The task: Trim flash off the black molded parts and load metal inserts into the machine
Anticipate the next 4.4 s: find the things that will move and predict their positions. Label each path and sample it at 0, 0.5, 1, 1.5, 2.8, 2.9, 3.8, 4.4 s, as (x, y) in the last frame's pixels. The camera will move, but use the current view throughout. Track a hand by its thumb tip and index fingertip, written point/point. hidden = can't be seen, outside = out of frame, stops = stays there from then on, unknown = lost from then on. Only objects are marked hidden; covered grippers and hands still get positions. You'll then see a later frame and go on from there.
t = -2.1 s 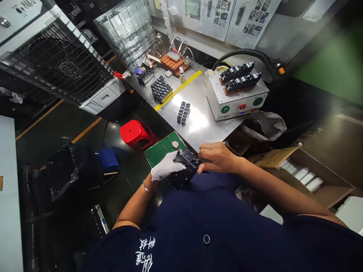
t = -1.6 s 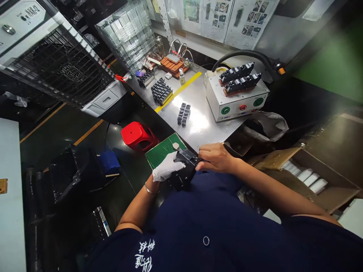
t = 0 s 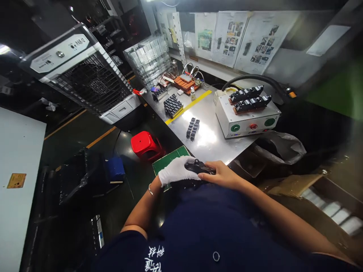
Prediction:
black molded plastic part: (200, 168) (186, 154) (188, 160) (187, 161) (188, 167) (187, 166) (187, 169) (177, 180)
thin metal trimming knife: (207, 175) (205, 174) (207, 152) (207, 154) (210, 176) (209, 171) (209, 170) (186, 168)
left hand: (197, 172)/(193, 161) (184, 153)/(186, 150) (186, 156)/(191, 152) (186, 161)/(192, 157) (190, 168)/(191, 164) (188, 166)/(191, 162) (185, 167)/(192, 163) (174, 175)/(178, 179)
right hand: (200, 173)/(209, 175) (198, 161)/(207, 169) (209, 154)/(206, 156) (211, 154)/(210, 159) (206, 186)/(217, 184) (206, 178)/(214, 179) (203, 180)/(204, 172) (184, 170)/(185, 174)

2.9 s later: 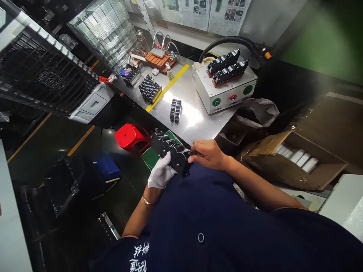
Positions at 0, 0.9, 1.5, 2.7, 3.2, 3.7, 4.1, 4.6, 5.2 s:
black molded plastic part: (171, 152) (171, 155) (168, 166) hidden (159, 174) (141, 169) (132, 174) (133, 170) (140, 171)
thin metal trimming knife: (191, 153) (190, 152) (173, 153) (170, 165) (167, 167) (162, 171) (154, 175) (156, 171) (149, 174)
left hand: (171, 152)/(174, 147) (169, 153)/(176, 148) (165, 162)/(168, 165) unknown
right hand: (187, 161)/(197, 159) (185, 164)/(186, 155) (172, 156)/(174, 159) (169, 167)/(173, 167) (166, 165)/(162, 156) (154, 167)/(159, 162) (152, 179)/(162, 176) (154, 172)/(162, 172) (151, 176)/(156, 175)

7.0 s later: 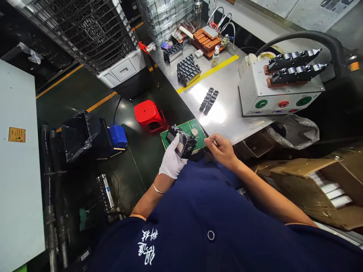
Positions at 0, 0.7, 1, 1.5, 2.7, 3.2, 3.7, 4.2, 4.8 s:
black molded plastic part: (181, 142) (181, 143) (181, 143) (181, 144) (170, 138) (173, 140) (172, 141) (178, 140) (175, 141)
thin metal trimming knife: (208, 137) (199, 149) (201, 146) (202, 132) (203, 134) (196, 122) (191, 136) (194, 134) (194, 136)
right hand: (204, 140)/(207, 145) (194, 158)/(207, 156) (194, 153)/(203, 150) (202, 140)/(202, 144) (203, 142)/(209, 149) (196, 125)/(187, 132) (190, 135)/(192, 145) (195, 135)/(193, 139) (196, 138)/(193, 143)

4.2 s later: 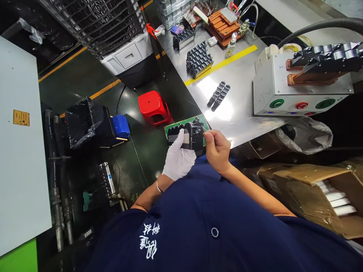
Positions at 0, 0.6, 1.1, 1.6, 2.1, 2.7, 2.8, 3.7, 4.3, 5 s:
black molded plastic part: (187, 138) (183, 138) (182, 139) (179, 137) (174, 137) (169, 138) (169, 138) (172, 141) (173, 140) (188, 139)
thin metal trimming knife: (205, 133) (205, 135) (206, 136) (201, 133) (202, 141) (202, 146) (202, 146) (203, 139) (202, 146) (211, 152)
left hand: (180, 131)/(188, 123) (180, 133)/(183, 124) (180, 136)/(181, 126) (180, 135)/(183, 127) (178, 137)/(175, 126) (186, 142)/(174, 126) (186, 143)/(175, 127) (190, 142)/(188, 141) (193, 143)/(190, 141) (197, 141)/(199, 139)
right hand: (206, 134)/(203, 138) (208, 137)/(202, 142) (207, 139)/(204, 145) (202, 134)/(201, 143) (208, 137)/(207, 148) (204, 145)/(219, 156) (204, 146)/(219, 157) (207, 142)/(205, 147) (204, 147)/(214, 159) (211, 152)/(217, 156)

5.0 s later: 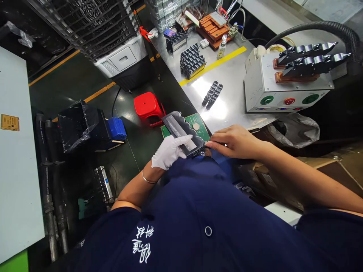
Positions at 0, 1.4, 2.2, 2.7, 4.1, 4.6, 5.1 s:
black molded plastic part: (183, 134) (187, 145) (189, 164) (188, 159) (187, 158) (191, 161) (193, 165)
thin metal trimming knife: (206, 146) hidden (210, 145) (201, 144) (203, 149) (204, 155) (210, 163)
left hand: (192, 135)/(194, 134) (185, 136)/(184, 140) (199, 146)/(196, 153) (191, 140)/(190, 147) (192, 140)/(190, 147) (195, 143)/(192, 151) (200, 149)/(196, 156)
right hand: (206, 145)/(212, 150) (196, 141)/(194, 133) (201, 147)/(204, 153) (204, 145)/(206, 154) (207, 148)/(212, 159) (208, 155)/(214, 165) (206, 176)/(217, 169)

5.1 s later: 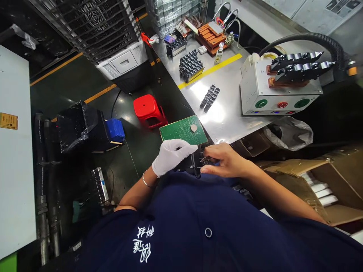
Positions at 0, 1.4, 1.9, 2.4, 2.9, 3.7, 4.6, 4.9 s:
black molded plastic part: (189, 161) (188, 157) (188, 155) (187, 153) stops
thin metal trimming knife: (204, 159) (203, 149) (203, 146) (204, 142) (204, 142) (202, 146) (205, 152) (204, 151)
left hand: (196, 146)/(191, 152) (191, 134)/(187, 145) (189, 132)/(187, 144) (187, 128)/(184, 142) (189, 127)/(188, 141) (187, 127)/(185, 142) (185, 132)/(184, 142) (185, 130)/(183, 141)
right hand: (200, 171)/(212, 165) (200, 155)/(210, 156) (201, 153)/(211, 154) (210, 142)/(205, 149) (205, 142)/(204, 145) (204, 146)/(207, 154) (198, 166)/(210, 160) (197, 164)/(210, 160)

